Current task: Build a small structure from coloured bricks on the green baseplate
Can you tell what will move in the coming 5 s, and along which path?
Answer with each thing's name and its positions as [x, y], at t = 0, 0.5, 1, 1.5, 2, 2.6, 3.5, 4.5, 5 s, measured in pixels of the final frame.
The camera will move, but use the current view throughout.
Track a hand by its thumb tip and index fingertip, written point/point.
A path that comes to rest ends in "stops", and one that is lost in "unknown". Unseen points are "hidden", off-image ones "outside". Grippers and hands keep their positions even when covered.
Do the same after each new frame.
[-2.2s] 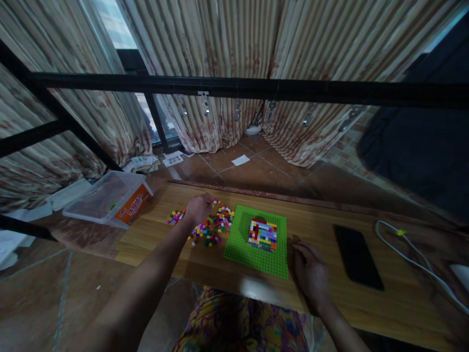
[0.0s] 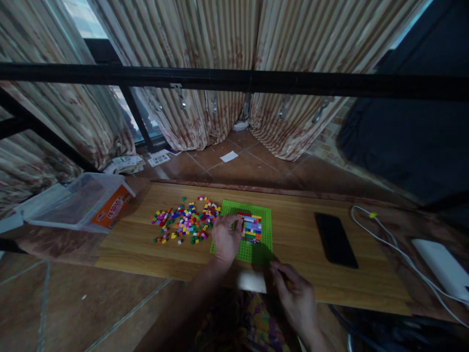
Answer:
left hand: [240, 221]/[243, 221] [243, 226]/[245, 223] [240, 228]/[246, 225] [239, 227]/[243, 226] [239, 224]/[245, 221] [241, 224]/[246, 221] [240, 223]/[240, 219] [192, 228]/[196, 221] [195, 218]/[198, 216]
right hand: [274, 271]/[269, 266] [273, 267]/[268, 262] [276, 264]/[272, 259] [273, 243]/[268, 239] [248, 227]/[245, 221] [247, 226]/[244, 223] [256, 228]/[256, 218] [254, 240]/[260, 227] [253, 240]/[259, 227]

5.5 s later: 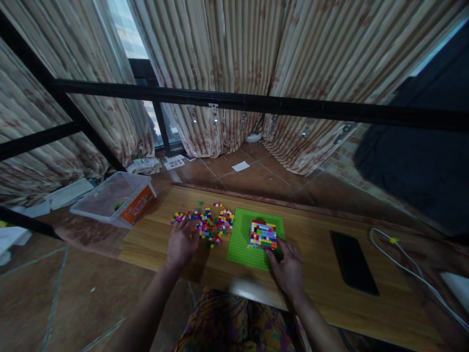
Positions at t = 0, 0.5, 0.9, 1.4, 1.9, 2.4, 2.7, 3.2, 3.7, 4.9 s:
left hand: [197, 228]/[198, 224] [154, 221]/[154, 216] [161, 216]/[161, 212] stops
right hand: [269, 250]/[273, 238] [280, 266]/[279, 256] [228, 250]/[224, 244] [230, 231]/[226, 220] [220, 215]/[220, 206] [208, 218]/[208, 211] [209, 209]/[209, 203] [204, 205]/[203, 204] [200, 205]/[199, 206] [278, 234]/[274, 231]

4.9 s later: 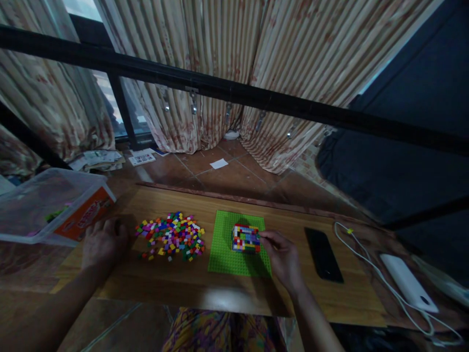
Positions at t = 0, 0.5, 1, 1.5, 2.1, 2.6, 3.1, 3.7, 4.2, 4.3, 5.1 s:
small pink brick: [259, 235] [258, 235] [256, 233] [256, 235] [264, 246] [193, 258] hidden hidden hidden hidden hidden
right hand: [263, 239]/[259, 237] [261, 239]/[258, 236] [260, 241]/[255, 236] [257, 241]/[254, 238] [260, 249]/[259, 244] [197, 261]/[191, 261] [173, 218]/[171, 215] [170, 221]/[168, 220] [167, 226]/[164, 225] [167, 226]/[163, 224] [173, 230]/[170, 228]

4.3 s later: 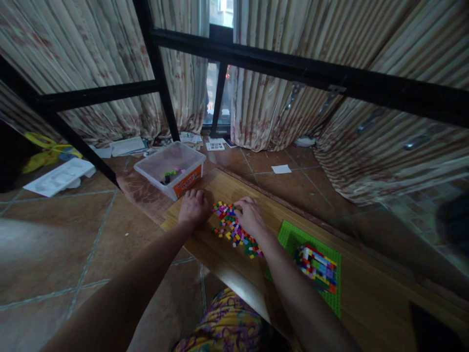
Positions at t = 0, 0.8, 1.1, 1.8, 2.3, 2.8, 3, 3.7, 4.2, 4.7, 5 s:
small green brick: hidden hidden hidden hidden hidden hidden hidden [259, 257] [250, 255] [253, 254] [277, 269]
right hand: [237, 211]/[234, 208] [240, 217]/[238, 215] [244, 215]/[238, 210] [242, 222]/[241, 221] [259, 230]/[257, 228] [246, 251]/[249, 249] [245, 252]/[247, 248] [263, 259]/[258, 258] [255, 259]/[251, 256] [257, 257]/[253, 257] [282, 276]/[275, 271]

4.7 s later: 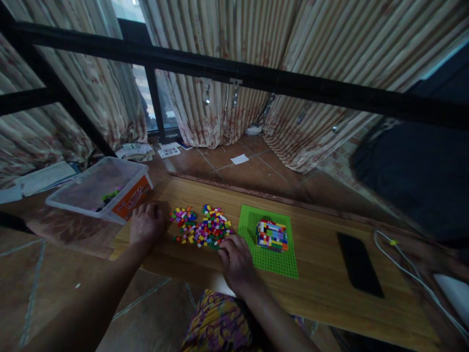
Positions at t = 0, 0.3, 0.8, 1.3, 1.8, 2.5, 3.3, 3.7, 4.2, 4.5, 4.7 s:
small green brick: [218, 248] [238, 253] [295, 232] [288, 230] [288, 229] [288, 231] hidden hidden hidden hidden hidden
right hand: [223, 250]/[219, 251] [242, 257]/[236, 255] [299, 237]/[291, 233] [291, 235]/[286, 227] [292, 236]/[286, 231] [290, 233]/[291, 226] [294, 233]/[295, 227] [266, 254]/[262, 248] [236, 237]/[229, 235] [232, 238]/[228, 235] [231, 237]/[228, 234]

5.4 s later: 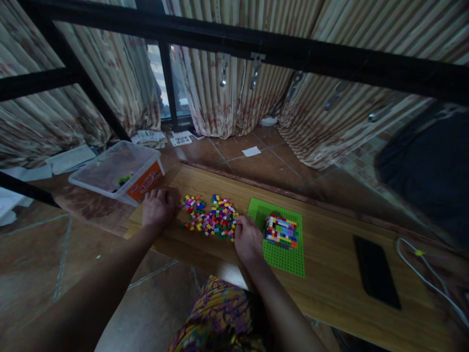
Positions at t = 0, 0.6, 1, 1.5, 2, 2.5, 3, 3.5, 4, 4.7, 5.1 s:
small orange brick: [235, 221] [236, 225] [236, 226] [236, 234] [307, 239] [298, 234] [296, 232] [295, 232] hidden hidden hidden
right hand: [241, 225]/[233, 221] [244, 230]/[235, 228] [243, 230]/[233, 227] [246, 241]/[233, 237] [308, 243]/[306, 237] [300, 234]/[300, 229] [298, 233]/[298, 229] [300, 234]/[298, 231] [285, 243]/[302, 231] [293, 251]/[305, 213] [292, 250]/[304, 214]

